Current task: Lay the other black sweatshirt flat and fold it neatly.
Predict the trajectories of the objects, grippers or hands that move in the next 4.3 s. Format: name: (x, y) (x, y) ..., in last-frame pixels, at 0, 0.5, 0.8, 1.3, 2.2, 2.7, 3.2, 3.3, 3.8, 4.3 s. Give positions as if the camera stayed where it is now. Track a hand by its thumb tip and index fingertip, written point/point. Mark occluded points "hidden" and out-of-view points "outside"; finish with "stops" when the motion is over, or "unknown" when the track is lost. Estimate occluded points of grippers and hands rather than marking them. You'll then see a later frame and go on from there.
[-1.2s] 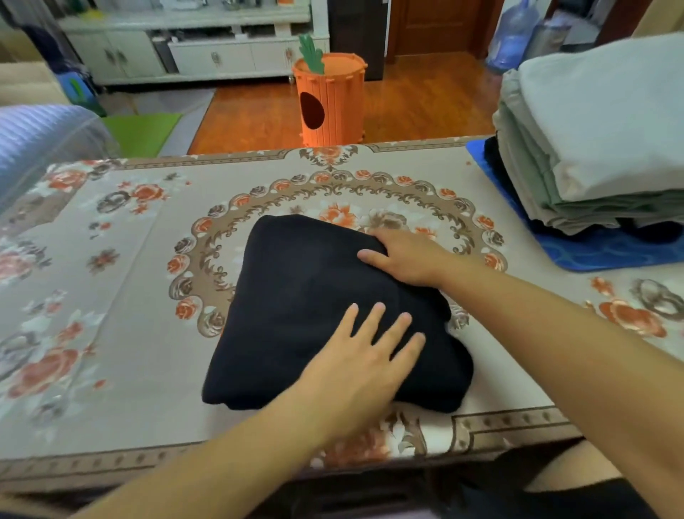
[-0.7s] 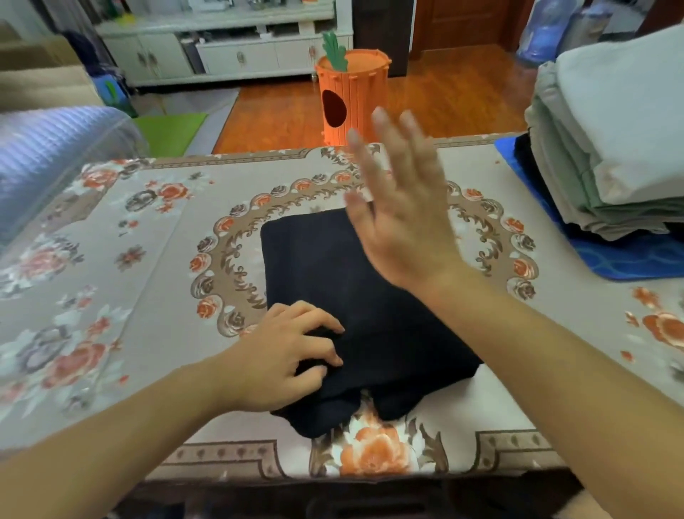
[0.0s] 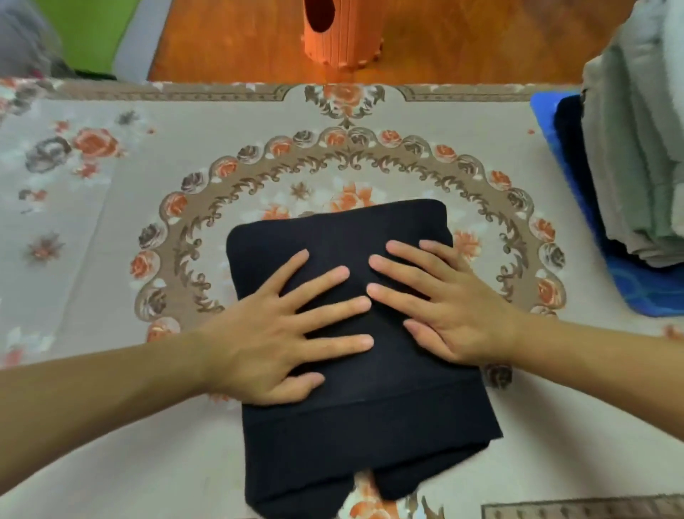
folded black sweatshirt: (358, 348) (353, 334) (430, 323) hidden hidden hidden hidden hidden outside outside
left hand: (325, 366)/(366, 330) (296, 398)/(273, 419) (320, 401)/(326, 407) unknown
right hand: (402, 310)/(372, 278) (425, 360)/(453, 352) (553, 346)/(516, 345) unknown

